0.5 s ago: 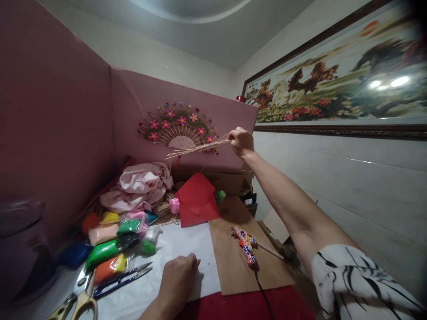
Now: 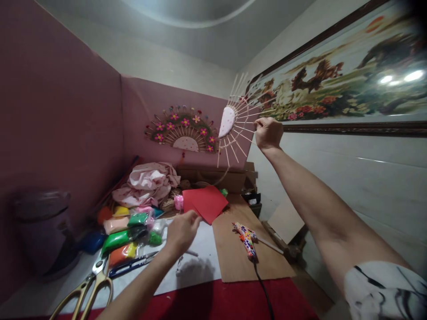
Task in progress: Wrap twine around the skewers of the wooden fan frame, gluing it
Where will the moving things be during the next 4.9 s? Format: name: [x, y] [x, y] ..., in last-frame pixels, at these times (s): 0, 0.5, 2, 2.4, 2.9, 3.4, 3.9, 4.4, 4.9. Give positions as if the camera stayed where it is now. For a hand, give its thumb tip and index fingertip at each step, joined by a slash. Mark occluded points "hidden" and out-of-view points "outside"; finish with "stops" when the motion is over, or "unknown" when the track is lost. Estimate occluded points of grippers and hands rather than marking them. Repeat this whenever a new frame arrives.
wooden skewer fan frame: [235, 122] [213, 132] [163, 198] [163, 198] [166, 204] [179, 209] [181, 209] stops
jute twine: [225, 162] [234, 178] [188, 202] [187, 209] [193, 213] [207, 218] [209, 219] stops
left hand: [199, 219]/[198, 223] [193, 183]/[185, 174] [155, 199]/[161, 196] [151, 201]/[160, 197] [165, 206]/[172, 205] [182, 215]/[186, 217] [180, 217]/[182, 213] [179, 217]/[183, 216] [181, 218]/[183, 218]
right hand: [256, 122]/[254, 124] [256, 133]/[252, 133] [200, 220]/[189, 216] [181, 237]/[177, 239] [185, 236]/[185, 226] [195, 227]/[193, 230] stops

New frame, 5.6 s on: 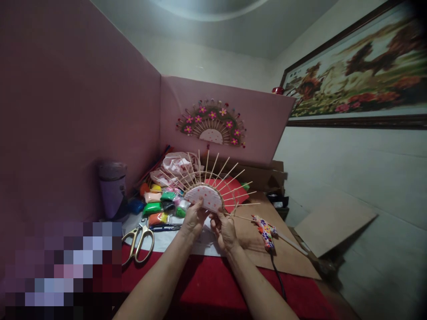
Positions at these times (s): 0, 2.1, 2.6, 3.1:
wooden skewer fan frame: [206, 190] [211, 199] [219, 201] [206, 195]
jute twine: [231, 205] [229, 215] [233, 227] [223, 217]
left hand: [203, 197]/[204, 196] [206, 197]/[212, 195] [210, 199]/[221, 202] [200, 192]/[210, 192]

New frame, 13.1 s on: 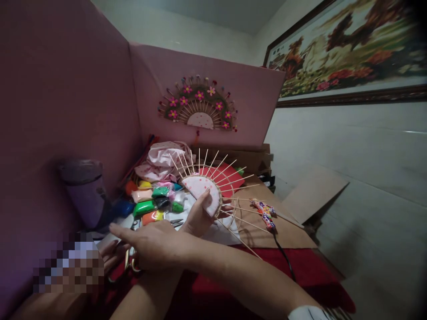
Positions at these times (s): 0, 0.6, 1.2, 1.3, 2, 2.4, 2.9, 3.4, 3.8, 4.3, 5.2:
wooden skewer fan frame: [207, 188] [203, 187] [201, 183] [200, 179] [198, 179] [197, 178] [193, 177] [193, 178] [193, 178] [194, 178] [198, 181]
floral hot glue gun: [265, 212] [265, 212] [265, 212] [265, 212] [265, 209] [270, 205] [270, 195] [288, 202] [291, 205] [294, 209] [319, 204]
jute twine: [230, 213] [229, 211] [228, 209] stops
white semicircular card: [112, 237] [109, 246] [137, 200] [141, 193] stops
left hand: [211, 191]/[226, 197] [208, 190]/[221, 194] [209, 190]/[216, 189] [205, 190]/[216, 190] [208, 191]/[212, 188] [207, 191]/[210, 187] [202, 189]/[206, 184] [202, 190]/[205, 185] [202, 189]/[203, 185] [202, 188]/[204, 186] [208, 192]/[211, 190]
right hand: [132, 254]/[117, 233] [122, 242]/[128, 246] unknown

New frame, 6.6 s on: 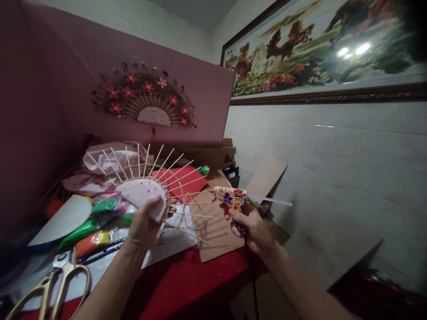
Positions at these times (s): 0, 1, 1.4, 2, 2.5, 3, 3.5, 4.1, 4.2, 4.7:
wooden skewer fan frame: [147, 189] [169, 193] [139, 184] [144, 193] [148, 197] stops
floral hot glue gun: [232, 202] [229, 202] [210, 198] [201, 197] [193, 206] [187, 222] [192, 207] [193, 210] [192, 209] [190, 206]
jute twine: [181, 213] [203, 225] [169, 187] hidden hidden hidden hidden hidden hidden hidden
left hand: [162, 200]/[165, 196] [175, 198]/[176, 209] [152, 188]/[154, 190] [159, 204]/[160, 202] [169, 195]/[177, 197] [178, 217]/[174, 219] [171, 196]/[179, 202] [182, 206]/[182, 203] [181, 206]/[182, 201] [180, 205]/[179, 199]
right hand: [230, 210]/[227, 203] [229, 207]/[226, 205] [210, 204]/[206, 204] [201, 197]/[197, 204] [191, 213]/[192, 223] [184, 237]/[182, 228] [193, 213]/[191, 221] [190, 212]/[189, 221] [191, 211]/[189, 219] [191, 209]/[190, 217]

